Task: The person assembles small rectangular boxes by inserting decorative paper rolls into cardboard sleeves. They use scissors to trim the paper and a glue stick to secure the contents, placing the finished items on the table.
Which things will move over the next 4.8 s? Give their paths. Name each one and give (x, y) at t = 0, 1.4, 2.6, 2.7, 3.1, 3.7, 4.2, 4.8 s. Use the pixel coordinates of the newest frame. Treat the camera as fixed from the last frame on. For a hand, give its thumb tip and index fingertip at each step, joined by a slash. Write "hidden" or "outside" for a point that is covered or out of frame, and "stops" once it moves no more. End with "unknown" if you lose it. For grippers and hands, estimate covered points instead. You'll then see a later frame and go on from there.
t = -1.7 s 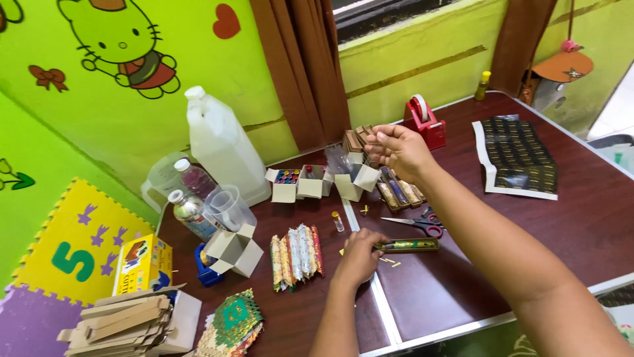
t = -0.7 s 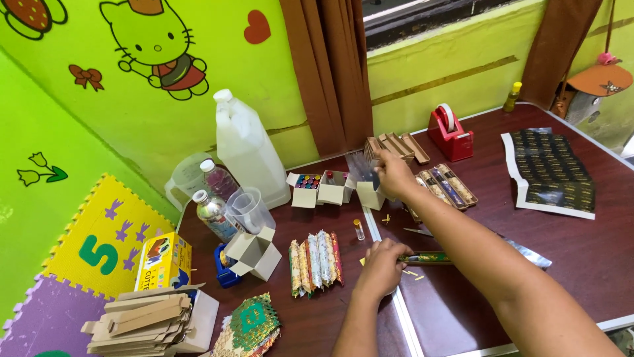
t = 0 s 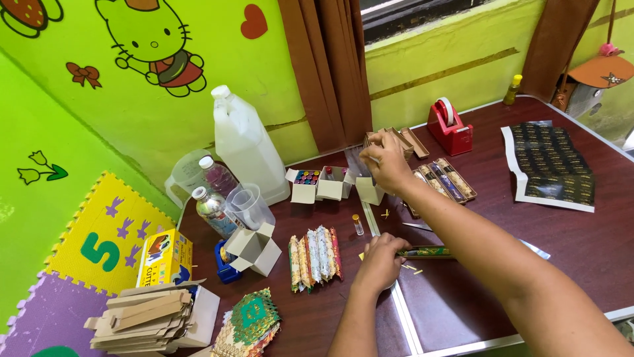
clear plastic cover: hidden hidden (368, 162) (368, 160) (409, 144) (433, 208) (417, 225) (423, 223)
right hand: (362, 159)/(361, 159) (377, 164)/(369, 152) (367, 151)/(384, 150) (368, 147)/(388, 148) (410, 130)/(419, 135) (449, 194)/(456, 198) (439, 232)/(443, 224) (444, 231)/(449, 230)

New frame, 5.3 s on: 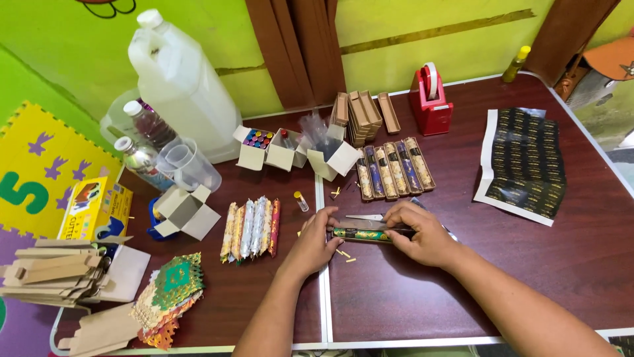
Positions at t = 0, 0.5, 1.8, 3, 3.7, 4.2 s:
left hand: (339, 244)/(337, 210) (340, 245)/(339, 215) (341, 232)/(343, 219) (340, 240)/(342, 226) stops
right hand: (386, 232)/(388, 227) (383, 239)/(382, 233) (381, 235)/(377, 225) (378, 242)/(378, 237) stops

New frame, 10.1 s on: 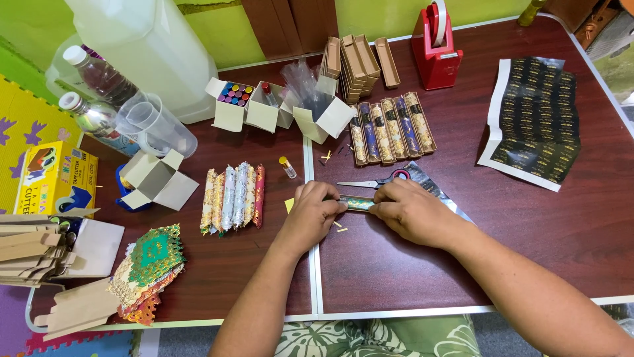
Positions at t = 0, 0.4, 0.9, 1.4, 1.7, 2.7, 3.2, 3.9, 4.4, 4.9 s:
left hand: (337, 211)/(341, 214) (339, 211)/(343, 215) (338, 211)/(339, 214) (338, 211)/(339, 213) (339, 212)/(340, 211) (344, 221)/(346, 198) stops
right hand: (377, 214)/(377, 214) (379, 215)/(376, 214) (379, 215)/(372, 214) (380, 214)/(373, 215) (374, 214)/(372, 214) (365, 215)/(364, 212) stops

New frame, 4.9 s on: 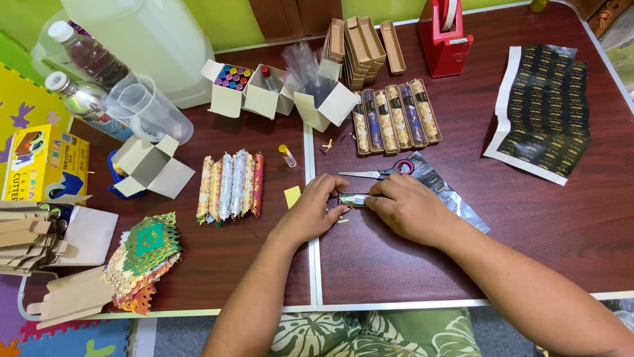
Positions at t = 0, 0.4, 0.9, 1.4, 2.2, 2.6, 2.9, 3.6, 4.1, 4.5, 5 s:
cardboard tray with green and gold roll: (357, 200) (357, 200) (359, 200) (359, 200) (358, 198) (356, 192) (359, 192) (361, 193) (365, 193) (370, 194) (370, 194)
clear plastic cover: (357, 198) (357, 198) (359, 199) (359, 199) (359, 197) (356, 191) (359, 191) (361, 192) (365, 193) (370, 193) (370, 193)
left hand: (344, 212)/(346, 188) (345, 213)/(347, 189) (346, 211)/(344, 203) (345, 211)/(344, 205) (348, 206)/(351, 203) (336, 201)/(339, 196) (344, 200)/(354, 194) stops
right hand: (369, 204)/(372, 204) (371, 205)/(371, 203) (372, 206)/(371, 205) (372, 205)/(371, 204) (372, 207)/(372, 207) (376, 199)/(375, 196) (377, 200)/(374, 195) (383, 199)/(382, 194) (392, 192)/(390, 191) (401, 189)/(391, 193) (403, 186)/(392, 192)

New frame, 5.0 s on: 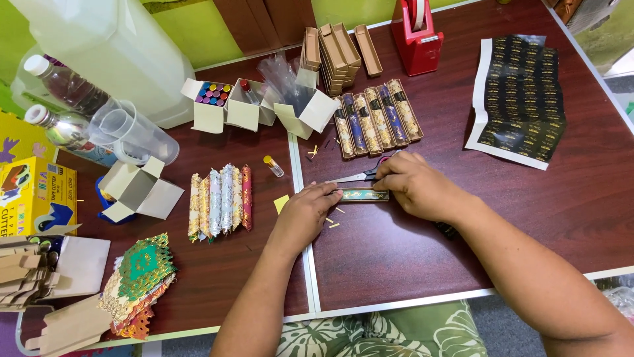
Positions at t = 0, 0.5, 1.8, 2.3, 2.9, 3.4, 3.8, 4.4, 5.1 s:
right hand: (389, 186)/(380, 192) (389, 190)/(387, 190) (385, 187)/(384, 177) (385, 187)/(384, 180) (385, 185)/(384, 182) (375, 196)/(372, 191) (371, 197)/(371, 190) (366, 199)/(359, 192) (363, 203)/(364, 202)

